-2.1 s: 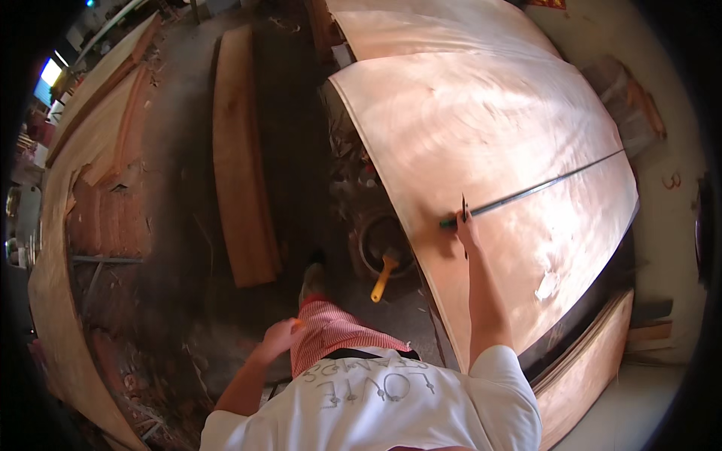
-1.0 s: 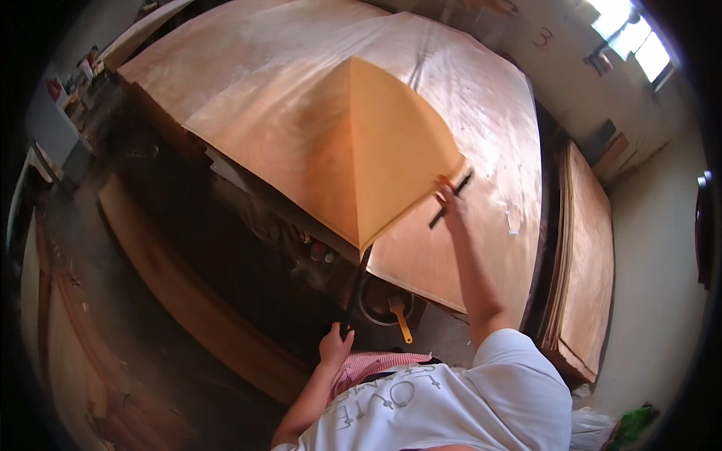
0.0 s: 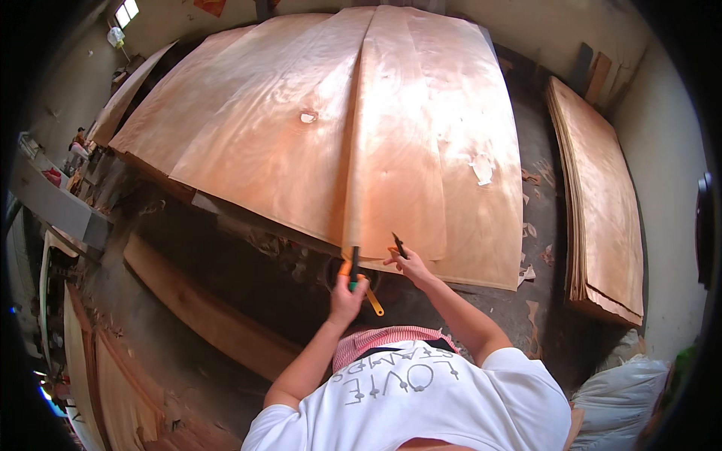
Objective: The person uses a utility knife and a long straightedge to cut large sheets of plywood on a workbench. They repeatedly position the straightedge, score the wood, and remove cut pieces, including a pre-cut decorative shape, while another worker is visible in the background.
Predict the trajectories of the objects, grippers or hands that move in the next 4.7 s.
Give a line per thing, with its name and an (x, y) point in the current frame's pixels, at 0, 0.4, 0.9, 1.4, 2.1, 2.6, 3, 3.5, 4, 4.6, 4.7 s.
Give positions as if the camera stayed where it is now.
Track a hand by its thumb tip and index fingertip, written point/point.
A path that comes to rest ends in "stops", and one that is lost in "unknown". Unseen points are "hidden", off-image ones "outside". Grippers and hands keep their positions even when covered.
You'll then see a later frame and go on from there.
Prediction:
long black rod with green end: (354, 265) (405, 280) (502, 297) (561, 329) (618, 254) (628, 264) (624, 252) (617, 271) (613, 264) (613, 270) (613, 272)
black utility knife: (399, 246) (412, 243) (482, 273) (541, 326) (608, 256) (609, 263) (611, 254) (596, 275) (591, 269) (606, 264) (606, 266)
large veneer sheet with patched knot: (395, 147) (403, 149) (437, 157) (496, 181) (536, 168) (552, 173) (557, 170) (545, 174) (539, 175) (546, 188) (546, 188)
left hand: (365, 280)/(353, 265) (363, 323)/(359, 307) (373, 308)/(376, 305) (421, 295)/(423, 307) (475, 245)/(471, 265) (482, 242)/(483, 243) (501, 238)/(502, 241) (498, 259)/(498, 262) (497, 262)/(496, 266) (526, 261)/(524, 264) (528, 264)/(526, 267)
right hand: (392, 253)/(389, 250) (393, 249)/(397, 256) (478, 257)/(483, 266) (551, 306)/(551, 308) (599, 257)/(598, 257) (603, 261)/(603, 263) (604, 257)/(605, 259) (591, 276)/(592, 277) (586, 269)/(587, 270) (602, 264)/(603, 265) (602, 265)/(605, 264)

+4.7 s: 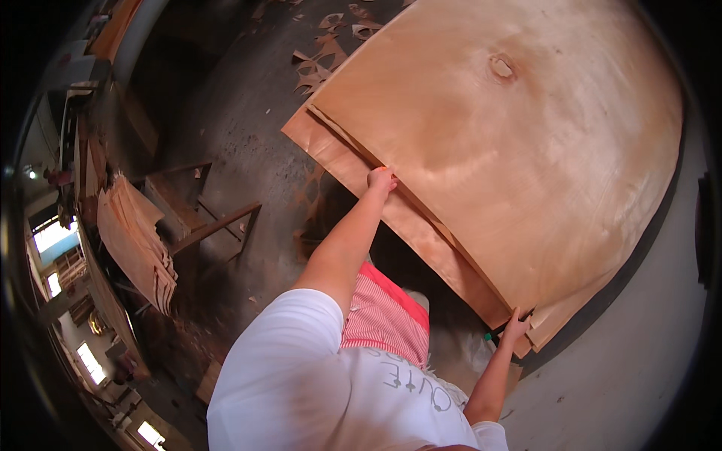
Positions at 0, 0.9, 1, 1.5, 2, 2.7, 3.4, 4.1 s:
long black rod with green end: (496, 331) (498, 333) (499, 332) (504, 332) (502, 338) (465, 313) (468, 362) (564, 208)
black utility knife: (525, 316) (528, 315) (528, 315) (532, 315) (529, 324) (497, 300) hidden hidden
large veneer sheet with patched knot: (530, 113) (532, 120) (531, 120) (529, 117) (529, 121) (494, 140) (546, 137) (529, 110)
left hand: (392, 165)/(391, 168) (374, 157)/(377, 165) (375, 157)/(378, 165) (381, 155)/(384, 158) (386, 160)/(386, 164) (403, 204)/(398, 187) (375, 196)/(378, 163) (419, 150)/(423, 135)
right hand: (519, 307)/(529, 313) (520, 308)/(531, 313) (520, 306)/(529, 312) (523, 310)/(533, 314) (521, 317)/(529, 320) (489, 289)/(503, 296) (437, 375)/(438, 382) (436, 308)/(432, 312)

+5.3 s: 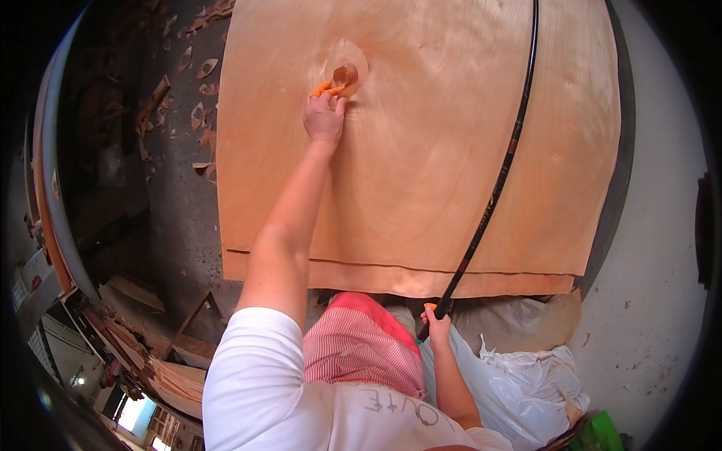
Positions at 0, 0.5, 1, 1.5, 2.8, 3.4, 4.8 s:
long black rod with green end: (517, 130) (523, 112) (525, 71) (523, 67) outside (136, 2) (126, 13)
black utility knife: hidden hidden hidden (476, 206) (259, 56) (234, 60) (240, 54)
large veneer sheet with knot hole: (34, 164) (34, 164) (34, 164) (34, 164) (34, 164) (63, 180) (98, 150)
small leaf-shaped veneer cutout: (344, 74) (305, 87) (312, 191) (291, 201) hidden hidden hidden
left hand: (344, 98)/(337, 92) (316, 106)/(314, 104) (301, 208)/(304, 201) (285, 214)/(285, 216) (191, 215)/(185, 210) (119, 254)/(121, 255) (232, 225)/(243, 226)
right hand: (428, 307)/(425, 307) (435, 289)/(434, 287) (443, 238)/(443, 236) (457, 208)/(457, 208) (248, 74)/(252, 75) (227, 78)/(231, 76) (232, 73)/(240, 68)

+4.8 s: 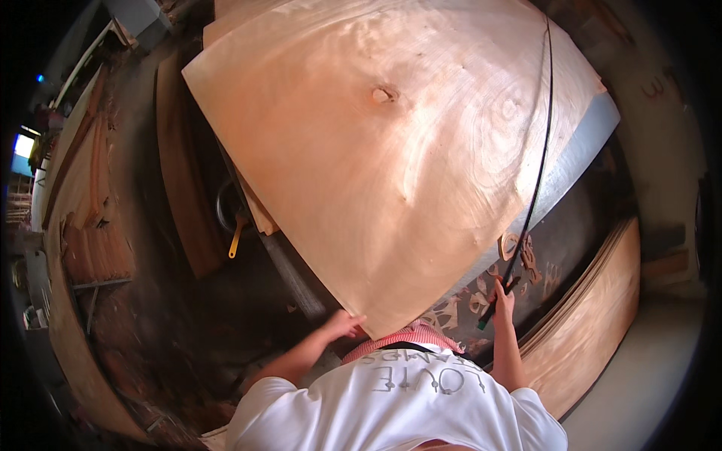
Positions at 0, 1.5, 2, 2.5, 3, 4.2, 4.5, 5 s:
long black rod with green end: (545, 152) (459, 47) (459, 47) (459, 47) (459, 47) (459, 47) (459, 47) (425, 203)
black utility knife: (512, 284) (482, 287) (511, 247) (489, 156) (496, 149) (492, 230) (446, 200) (425, 200)
large veneer sheet with knot hole: (412, 130) (454, 54) (454, 54) (454, 54) (437, 56) (436, 179) (413, 167) (413, 167)
left hand: (363, 317)/(363, 322) (382, 221)/(378, 204) (469, 188)/(468, 191) (438, 190)/(442, 208) (378, 199)/(381, 198) (407, 272)/(411, 273) (403, 265)/(406, 266) (401, 277)/(404, 275)
right hand: (499, 281)/(497, 278) (478, 291)/(485, 283) (510, 257)/(516, 243) (494, 168)/(491, 154) (495, 150)/(493, 158) (486, 221)/(487, 226) (441, 201)/(436, 197) (417, 195)/(414, 197)

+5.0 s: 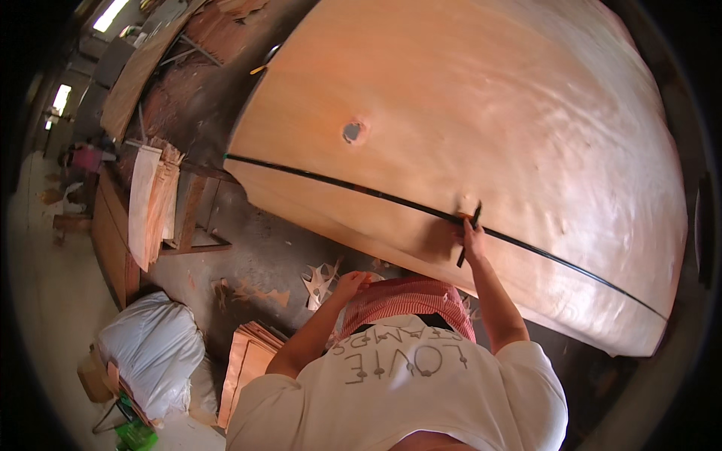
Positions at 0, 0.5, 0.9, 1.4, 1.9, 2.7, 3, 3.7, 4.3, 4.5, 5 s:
long black rod with green end: (460, 221) (522, 33) stops
black utility knife: (470, 231) (501, 212) (496, 249) (484, 217) (451, 249) (456, 247) (459, 246) (448, 256) (420, 219) (416, 228) (473, 251)
veneer strip with leaf-shaped holes: (142, 203) (142, 203) (142, 203) (142, 203) (142, 203) (142, 203) (144, 215) (132, 210) (208, 168) (232, 167) (315, 167)
left hand: (364, 272)/(369, 276) (358, 192)/(348, 178) (358, 211)/(347, 182) (357, 230)/(347, 206) (327, 232)/(315, 223) (228, 238)/(215, 229) (227, 236)/(205, 227) (178, 226)/(177, 226) (218, 146)/(216, 145) (236, 146)/(234, 145) (310, 146)/(304, 146)
right hand: (467, 217)/(463, 217) (501, 208)/(499, 198) (491, 252)/(499, 244) (474, 220)/(482, 207) (444, 249)/(444, 243) (444, 241)/(446, 242) (451, 248)/(458, 240) (443, 260)/(445, 258) (403, 224)/(413, 205) (411, 224)/(413, 201) (475, 238)/(469, 233)

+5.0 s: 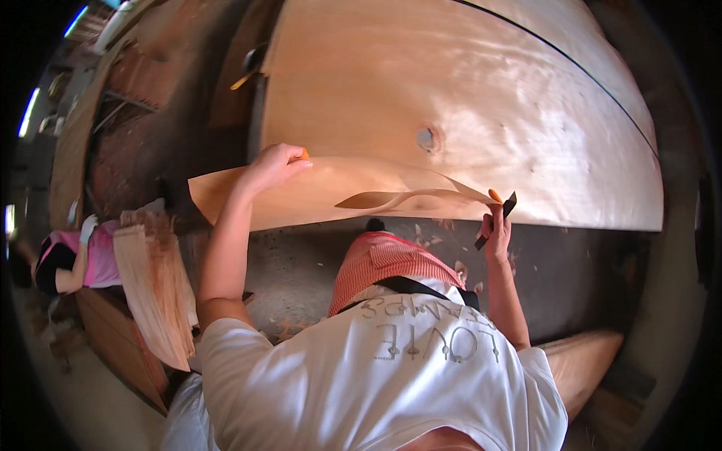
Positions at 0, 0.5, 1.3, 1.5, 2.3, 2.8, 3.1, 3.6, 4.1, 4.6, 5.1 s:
black utility knife: (498, 219) (537, 207) (387, 252) (341, 243) (383, 183) (337, 214) (376, 223) (474, 234) (467, 243) (530, 217) (607, 210)
veneer strip with leaf-shaped holes: (344, 192) (403, 194) (353, 276) (417, 202) (417, 202) (417, 202) (417, 202) (417, 202) (409, 278) (452, 256) (590, 146)
left hand: (308, 167)/(300, 168) (366, 170)/(359, 167) (345, 232)/(332, 220) (324, 239)/(316, 226) (335, 197)/(315, 181) (316, 235)/(297, 221) (337, 244)/(335, 229) (409, 222)/(408, 202) (400, 253)/(380, 229) (419, 264)/(395, 243) (470, 271)/(474, 244)
right hand: (497, 207)/(487, 203) (522, 208)/(524, 209) (398, 263)/(391, 244) (351, 254)/(343, 235) (403, 173)/(377, 183) (356, 210)/(333, 213) (392, 234)/(378, 219) (475, 245)/(489, 222) (478, 251)/(480, 248) (540, 221)/(539, 214) (604, 204)/(609, 195)

